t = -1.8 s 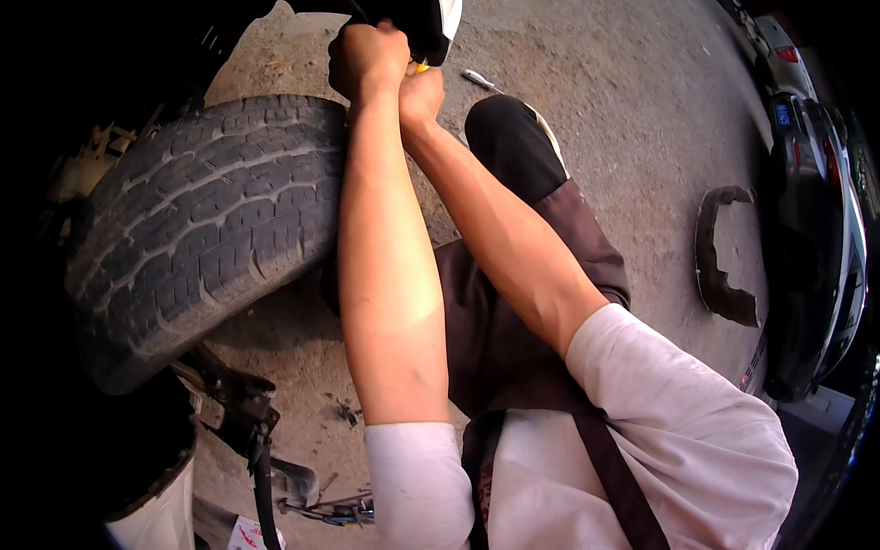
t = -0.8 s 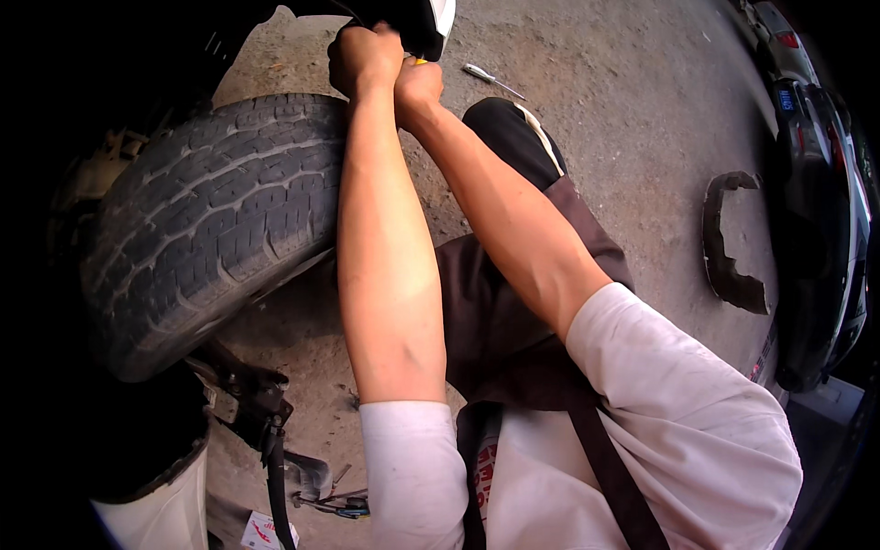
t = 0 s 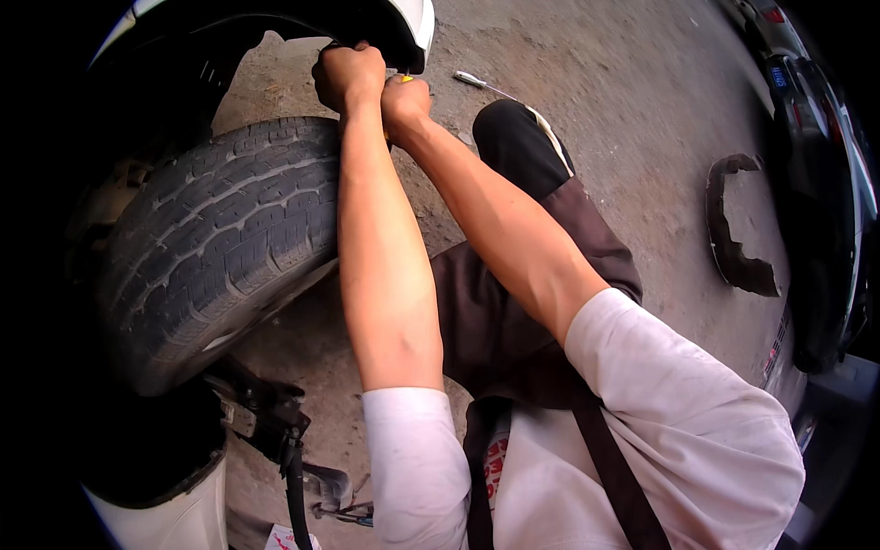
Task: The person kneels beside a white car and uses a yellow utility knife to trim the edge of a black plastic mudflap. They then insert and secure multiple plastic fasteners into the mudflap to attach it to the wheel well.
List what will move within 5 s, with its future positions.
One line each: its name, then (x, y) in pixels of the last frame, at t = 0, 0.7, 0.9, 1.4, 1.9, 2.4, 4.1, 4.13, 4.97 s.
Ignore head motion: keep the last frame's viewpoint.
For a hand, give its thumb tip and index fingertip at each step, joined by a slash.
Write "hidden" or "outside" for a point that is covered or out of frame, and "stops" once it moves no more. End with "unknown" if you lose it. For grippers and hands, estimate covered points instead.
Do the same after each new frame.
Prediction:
yellow utility knife: (406, 80) (401, 78) (400, 80) (411, 87) (477, 227) (464, 205) hidden hidden (442, 119)
left hand: (365, 45)/(361, 58) (357, 49)/(364, 69) (359, 45)/(366, 65) (360, 41)/(364, 59) (358, 52)/(358, 75) (342, 66)/(345, 83) (380, 394)/(384, 403) (380, 392)/(385, 400) (377, 410)/(376, 413)
right hand: (395, 77)/(393, 93) (390, 72)/(390, 87) (394, 69)/(391, 87) (398, 77)/(403, 91) (456, 198)/(463, 213) (436, 173)/(448, 182) (406, 118)/(398, 107) (403, 121)/(396, 110) (382, 144)/(383, 146)

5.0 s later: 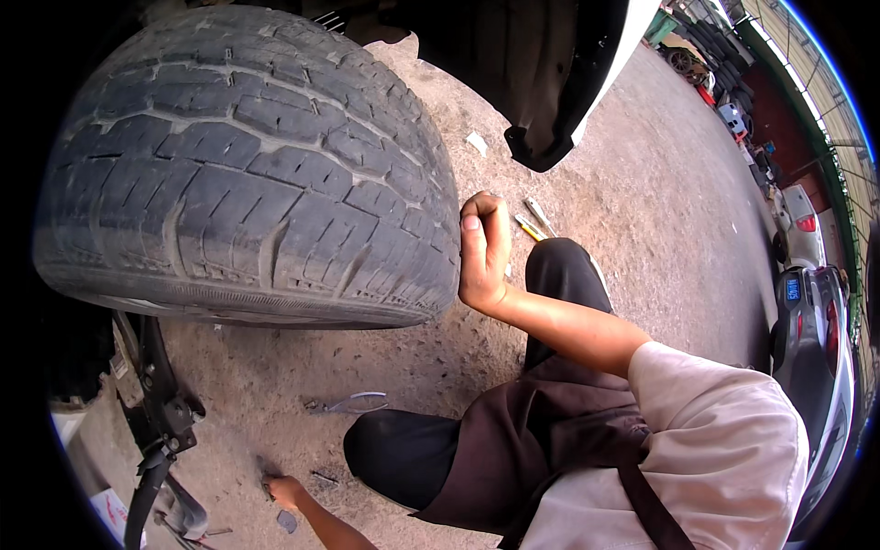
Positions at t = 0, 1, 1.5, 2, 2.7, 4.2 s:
small dark fastener: hidden hidden (282, 470) (610, 95) (574, 66) hidden
left hand: (273, 477)/(270, 478) (280, 461)/(281, 462) (270, 479)/(256, 463) (588, 83)/(610, 81) (551, 46)/(572, 64) (603, 58)/(594, 46)
right hand: (468, 216)/(467, 218) (546, 126)/(568, 83) (495, 123)/(517, 75) (506, 138)/(526, 81) (492, 145)/(495, 135) (501, 140)/(515, 77)

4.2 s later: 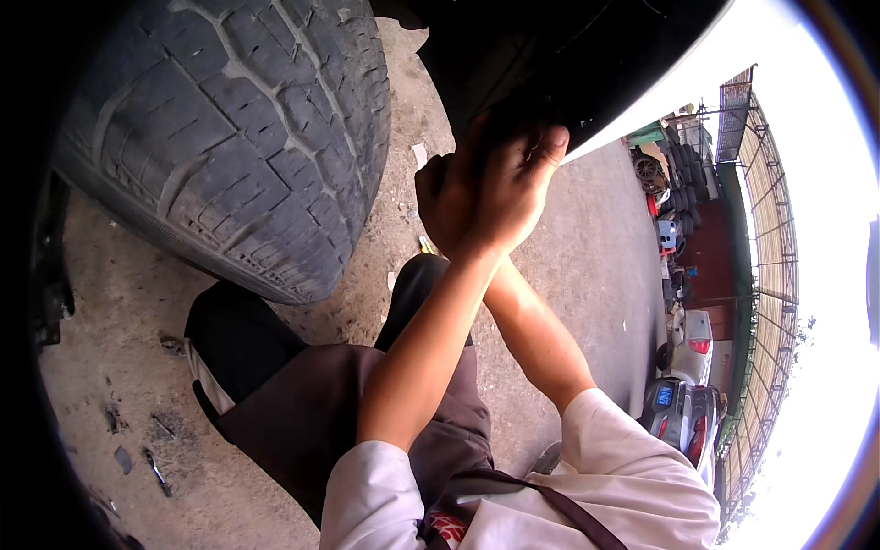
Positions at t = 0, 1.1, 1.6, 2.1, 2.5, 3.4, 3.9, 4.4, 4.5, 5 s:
left hand: (575, 136)/(573, 122) (583, 151)/(567, 128) (597, 149)/(574, 133) (584, 183)/(541, 158) (305, 350)/(295, 341) (408, 432)/(400, 431) (444, 421)/(438, 421) (419, 423)/(413, 423) (421, 423)/(415, 423) (427, 432)/(418, 433)
right hand: (439, 163)/(485, 114) (437, 164)/(481, 112) (437, 162)/(485, 111) (556, 154)/(532, 105) (454, 151)/(500, 111) (437, 475)/(424, 471) (379, 436)/(373, 433) (394, 440)/(382, 428) (385, 440)/(374, 432) (388, 458)/(371, 455)

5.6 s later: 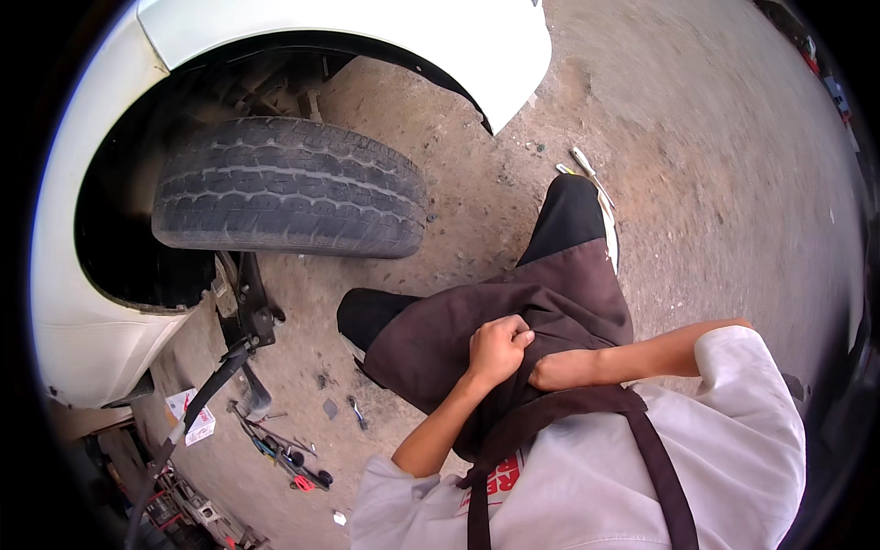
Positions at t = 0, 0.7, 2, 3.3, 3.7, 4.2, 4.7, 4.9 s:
small screws and fastener clips: hidden hidden (543, 316) (521, 349) hidden hidden hidden hidden
left hand: (529, 333)/(523, 333) (535, 331)/(527, 333) (515, 337)/(510, 337) (515, 349)/(517, 353) (529, 374)/(526, 369) (524, 377)/(523, 361) stops
right hand: (543, 385)/(546, 380) (555, 366)/(547, 365) (543, 296)/(537, 324) (533, 324)/(523, 344) (536, 370)/(535, 365) (540, 369)/(526, 348) (538, 368)/(527, 347) (541, 369)/(534, 353)

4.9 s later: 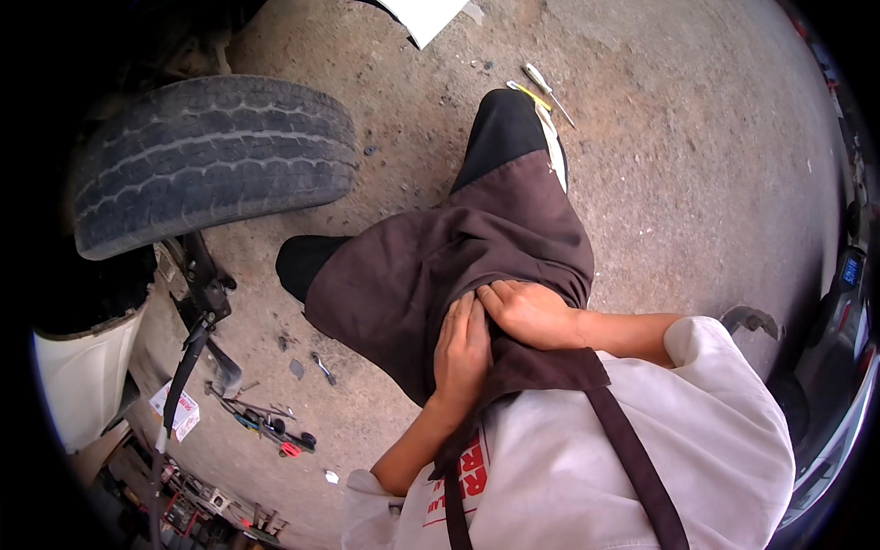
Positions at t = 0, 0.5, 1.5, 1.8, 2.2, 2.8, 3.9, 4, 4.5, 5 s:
left hand: (480, 321)/(476, 297) (479, 322)/(473, 298) (444, 178)/(455, 186) (412, 62)/(429, 71) (413, 43)/(417, 34) (418, 44)/(417, 36) (425, 39)/(421, 36) (419, 45)/(415, 41) (404, 51)/(403, 46) (397, 47)/(400, 41)
right hand: (498, 311)/(489, 293) (500, 320)/(493, 305) (459, 168)/(465, 172) (409, 45)/outside (388, 41)/outside (411, 47)/(421, 2) (358, 75)/(389, 22) (360, 78)/(392, 21) (355, 83)/(380, 18) (361, 83)/(378, 17)

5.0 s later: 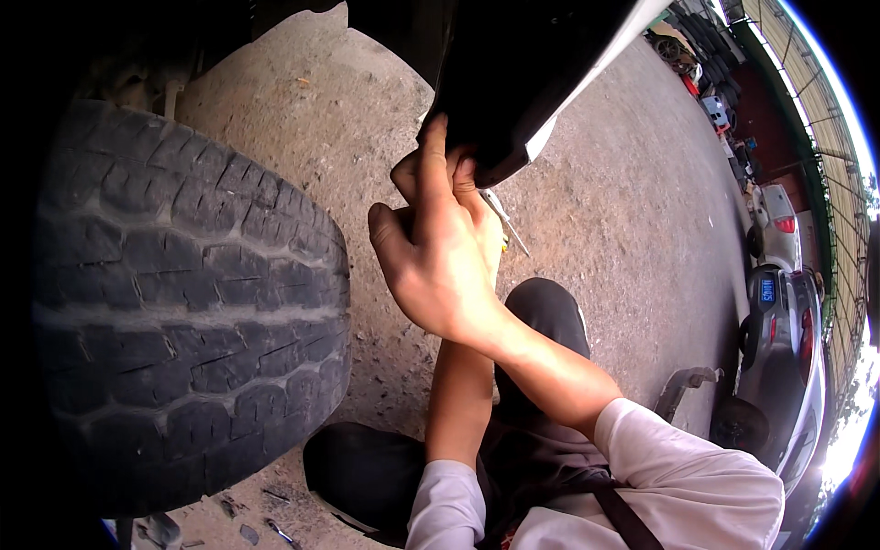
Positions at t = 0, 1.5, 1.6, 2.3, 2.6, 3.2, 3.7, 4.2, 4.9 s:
left hand: (460, 174)/(446, 162) (444, 164)/(443, 145) (446, 161)/(445, 142) (443, 178)/(442, 135) (440, 174)/(442, 137) (442, 167)/(454, 140) (440, 225)/(453, 207) (397, 307)/(431, 291) (497, 473)/(480, 483)
right hand: (390, 215)/(450, 121) (385, 216)/(458, 125) (387, 214)/(461, 119) (398, 219)/(456, 126) (399, 217)/(453, 124) (410, 208)/(457, 119) (473, 258)/(462, 230) (499, 330)/(474, 326) (528, 496)/(502, 474)

